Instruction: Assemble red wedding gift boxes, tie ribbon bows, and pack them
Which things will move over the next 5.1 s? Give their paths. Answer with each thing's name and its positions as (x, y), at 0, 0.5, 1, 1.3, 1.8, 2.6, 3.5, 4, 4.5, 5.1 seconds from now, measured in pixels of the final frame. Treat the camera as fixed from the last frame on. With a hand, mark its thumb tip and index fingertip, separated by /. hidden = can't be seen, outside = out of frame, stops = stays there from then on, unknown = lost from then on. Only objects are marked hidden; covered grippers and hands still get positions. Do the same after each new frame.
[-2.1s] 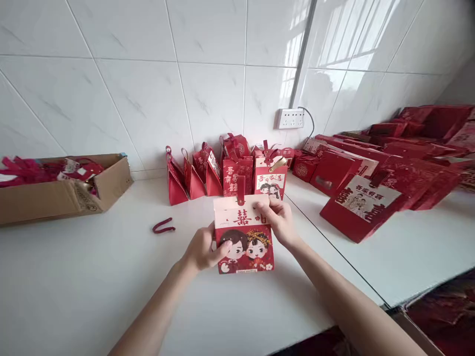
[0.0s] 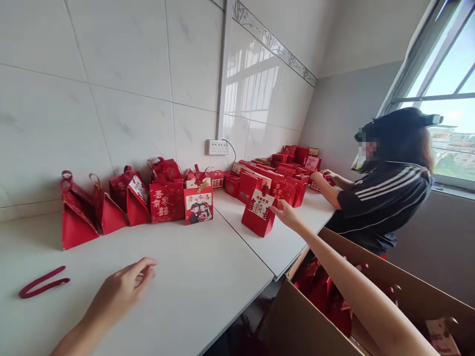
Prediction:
red gift box with white wedding label: (259, 213) (173, 246) (144, 279) (147, 284) (149, 285) (148, 288) (149, 289) (157, 275) (171, 241) (157, 235)
left hand: (153, 269)/(154, 271) (121, 257)/(122, 236) (130, 259)/(125, 272) (141, 258)/(140, 250) (142, 256)/(145, 256) (143, 257)/(140, 258) (145, 258)/(142, 259) (141, 257)/(139, 244) (157, 267)/(140, 238) (129, 249)/(131, 238)
right hand: (271, 206)/(273, 206) (181, 220)/(184, 222) (161, 253)/(162, 239) (158, 252)/(156, 252) (158, 251)/(157, 254) (159, 251)/(158, 253) (159, 252)/(158, 254) (167, 252)/(165, 246) (186, 222)/(184, 214) (186, 218)/(181, 224)

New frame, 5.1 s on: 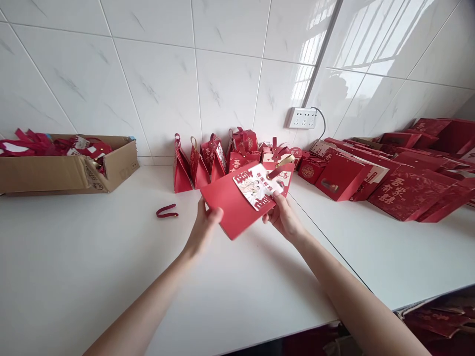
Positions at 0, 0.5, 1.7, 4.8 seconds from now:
red gift box with white wedding label: (241, 199) (239, 199) (243, 199) (250, 203)
left hand: (223, 205)/(219, 194) (214, 198)/(213, 201) (231, 213)/(211, 182) (217, 204)/(216, 189)
right hand: (270, 190)/(261, 195) (266, 197)/(262, 204) (270, 195)/(268, 192) (293, 190)/(288, 203)

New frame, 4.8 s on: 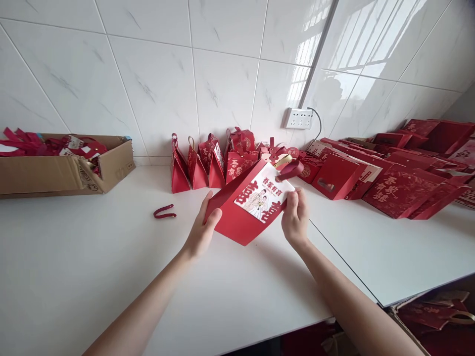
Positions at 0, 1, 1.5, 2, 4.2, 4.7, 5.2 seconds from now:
red gift box with white wedding label: (249, 203) (244, 205) (234, 204) (260, 227) outside outside outside
left hand: (215, 205)/(214, 189) (237, 223)/(213, 190) (217, 202)/(214, 189) (236, 220)/(240, 215) unknown
right hand: (290, 189)/(286, 202) (288, 186)/(278, 188) (264, 195)/(269, 207) (290, 213)/(296, 230) outside outside outside

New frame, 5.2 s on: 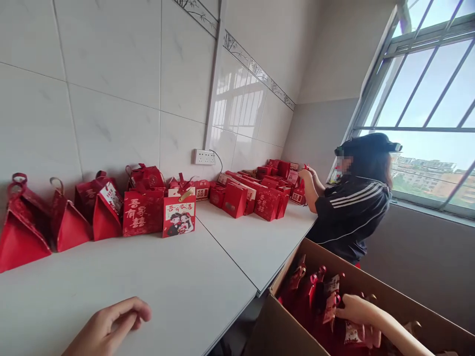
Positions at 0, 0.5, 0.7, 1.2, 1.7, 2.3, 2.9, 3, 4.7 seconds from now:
small square red box with rounded flaps: (217, 196) (217, 196) (217, 196) (216, 198) (213, 202) (208, 209) (218, 217) (208, 228) hidden
left hand: (137, 309)/(141, 319) (140, 312)/(146, 326) (138, 312)/(143, 324) (133, 305)/(136, 315) (131, 307)/(138, 313) (134, 319)/(143, 325) (139, 314)/(151, 315) (147, 313)/(159, 295) unknown
right hand: (333, 307)/(345, 317) (229, 236)/(233, 233) (216, 221)/(219, 217) (211, 201)/(214, 196) (213, 203)/(216, 200) (205, 212)/(214, 203) (223, 231)/(218, 216) (221, 248)/(212, 241) unknown

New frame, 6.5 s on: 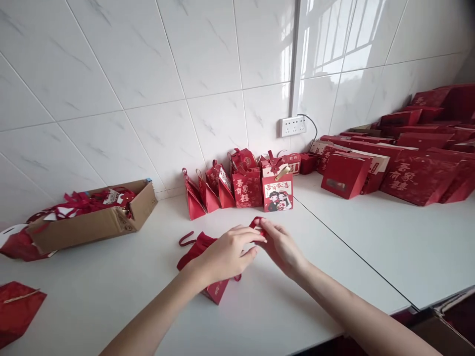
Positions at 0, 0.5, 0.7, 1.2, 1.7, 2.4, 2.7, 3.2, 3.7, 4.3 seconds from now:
small square red box with rounded flaps: (212, 272) (219, 285) (242, 295) (267, 308) (275, 325) (272, 322) (282, 342) outside outside outside
long red satin ribbon: (257, 223) (360, 266) (291, 248) (313, 274) (311, 269) (319, 273) (296, 312) (281, 342) hidden hidden
left hand: (254, 246)/(267, 241) (210, 267)/(209, 250) (221, 276)/(227, 257) (220, 315)/(241, 319) (232, 354)/(245, 292) (244, 321)/(244, 272) (248, 332)/(255, 278) (249, 348)/(259, 292) (257, 351)/(263, 294) outside/(264, 297)
right hand: (262, 215)/(256, 222) (334, 218)/(328, 220) (283, 251)/(282, 256) (297, 276)/(285, 253) (316, 343)/(314, 343) (336, 335)/(336, 349) (335, 352)/outside (297, 346)/(283, 338) (309, 331)/outside outside

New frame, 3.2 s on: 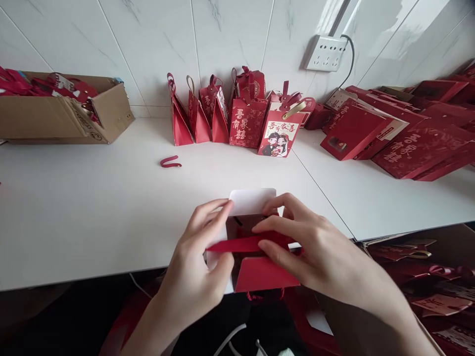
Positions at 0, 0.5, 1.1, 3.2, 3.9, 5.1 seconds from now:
small square red box with rounded flaps: (256, 249) (263, 254) (257, 256) (253, 239) (260, 232) (251, 231)
long red satin ribbon: (249, 243) hidden hidden (359, 118) (297, 179) (297, 179)
red foil snack packet: (236, 232) (236, 232) (236, 232) (236, 232) (259, 237) (302, 174)
left hand: (220, 243)/(241, 203) (228, 245)/(245, 206) (227, 248)/(245, 208) (242, 252)/(221, 205) (253, 251)/(230, 218) (241, 269)/(207, 235)
right hand: (266, 244)/(253, 239) (279, 237)/(299, 258) (281, 286)/(293, 306) (384, 32)/(359, 59) (273, 229)/(284, 243) (295, 169)/(285, 148)

